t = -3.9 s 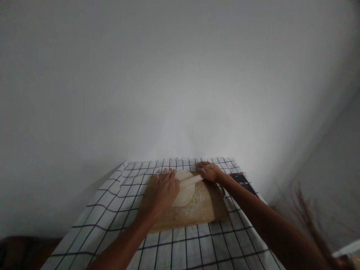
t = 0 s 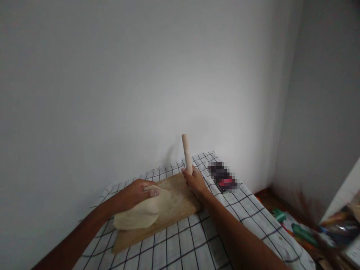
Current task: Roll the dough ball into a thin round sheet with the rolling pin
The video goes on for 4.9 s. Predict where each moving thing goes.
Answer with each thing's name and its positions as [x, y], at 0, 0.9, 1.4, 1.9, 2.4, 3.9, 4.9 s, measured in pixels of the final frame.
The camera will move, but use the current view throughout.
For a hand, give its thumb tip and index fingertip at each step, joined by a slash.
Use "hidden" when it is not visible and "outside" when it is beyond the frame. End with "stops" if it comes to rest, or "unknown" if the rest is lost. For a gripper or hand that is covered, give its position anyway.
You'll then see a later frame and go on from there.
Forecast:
wooden rolling pin: [188, 159] [186, 159] [170, 173] [174, 200] [179, 193] [176, 201] [170, 187]
flat round dough sheet: [141, 211] [170, 198] [163, 203] stops
left hand: [157, 192]/[155, 199] [169, 207]/[174, 190] [136, 204]/[148, 195] [162, 196]/[163, 186] [163, 189]/[164, 181] [159, 198]/[164, 189] [155, 190]/[157, 182]
right hand: [183, 169]/[185, 174] [185, 169]/[189, 177] [179, 176]/[192, 186] [179, 190]/[192, 188] [189, 179]/[187, 180] [187, 193]/[185, 187] [178, 175]/[178, 175]

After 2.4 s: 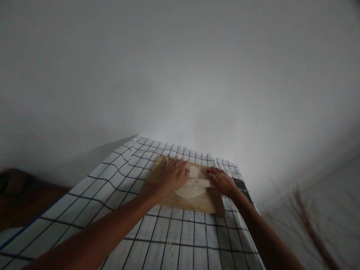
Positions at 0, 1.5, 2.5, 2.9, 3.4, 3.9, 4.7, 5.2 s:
wooden rolling pin: [197, 182] [196, 188] [188, 170] [190, 173] [193, 178] [192, 183] [192, 182] [190, 192]
left hand: [187, 169]/[189, 163] [184, 176]/[189, 170] [176, 164]/[178, 158] [179, 168]/[184, 163] [181, 174]/[187, 167] [180, 181]/[187, 171] [184, 170]/[189, 162] [179, 187]/[186, 174]
right hand: [211, 176]/[206, 175] [211, 189]/[207, 182] [200, 165]/[198, 164] [205, 169]/[202, 166] [207, 178]/[204, 172] [205, 189]/[203, 182] [207, 177]/[204, 174] [207, 191]/[206, 183]

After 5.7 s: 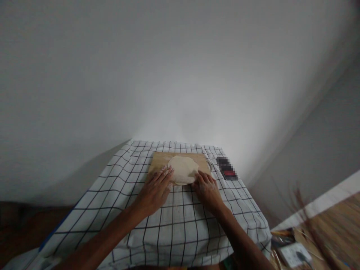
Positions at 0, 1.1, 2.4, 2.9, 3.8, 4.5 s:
wooden rolling pin: [183, 179] [201, 141] [205, 142] [191, 148] [181, 156] [183, 161]
left hand: [171, 185]/[176, 172] [188, 158]/[185, 159] [192, 166]/[193, 159] [184, 175]/[188, 178] [172, 149]/[173, 150] [172, 155]/[175, 150]
right hand: [194, 183]/[195, 175] [201, 149]/[199, 154] [206, 148]/[202, 153] [196, 155]/[198, 160] [188, 148]/[186, 150] [193, 155]/[191, 152]

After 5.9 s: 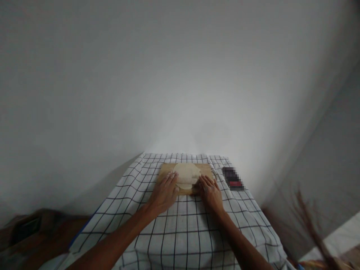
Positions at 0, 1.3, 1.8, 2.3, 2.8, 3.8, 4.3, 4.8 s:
wooden rolling pin: [187, 181] [189, 187] [190, 186] [190, 176] [191, 179] [189, 174] [189, 172] [190, 180]
left hand: [176, 188]/[180, 176] [179, 178]/[182, 173] [180, 179]/[182, 170] [182, 159]/[180, 162] [182, 167]/[183, 164] [181, 162]/[181, 163] [182, 159]/[180, 160] [182, 178]/[185, 171]
right hand: [201, 185]/[199, 178] [199, 174]/[200, 171] [200, 177]/[199, 176] [198, 160]/[200, 165] [202, 169]/[201, 165] [198, 160]/[199, 165] [196, 162]/[195, 161] [201, 181]/[200, 173]

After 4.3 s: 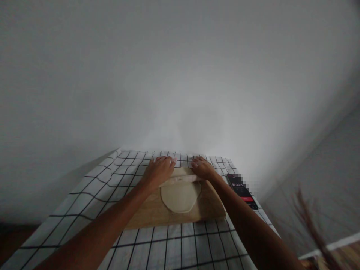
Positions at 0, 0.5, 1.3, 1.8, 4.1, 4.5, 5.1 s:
wooden rolling pin: [183, 179] [187, 197] [183, 170] [182, 171] [183, 166] [184, 171] [183, 192]
left hand: [175, 162]/[171, 163] [174, 195]/[178, 182] [176, 157]/[170, 162] [171, 161]/[171, 160] [178, 155]/[172, 159] [174, 166]/[175, 161] [164, 205]/[170, 189]
right hand: [193, 166]/[191, 163] [202, 198]/[200, 185] [192, 156]/[195, 163] [196, 161]/[196, 161] [194, 157]/[197, 159] [197, 164]/[198, 164] [201, 205]/[196, 191]

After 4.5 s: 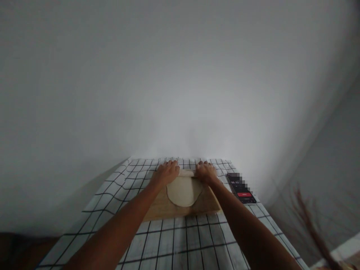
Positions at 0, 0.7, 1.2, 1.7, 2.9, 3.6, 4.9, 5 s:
wooden rolling pin: [187, 173] [186, 190] [186, 178] [187, 173] [203, 157] [205, 158] [210, 156] [205, 159]
flat round dough sheet: [184, 189] [184, 189] [184, 189] [184, 189] [183, 186] [183, 188] [180, 179] [180, 186]
left hand: [177, 169]/[178, 165] [170, 201]/[175, 188] [176, 177]/[178, 171] unknown
right hand: [198, 166]/[199, 166] [202, 199]/[197, 189] [196, 174]/[196, 170] [194, 164]/[195, 166] [205, 169]/[205, 172] [199, 171]/[198, 167] [200, 172]/[200, 175] [199, 175]/[199, 177]

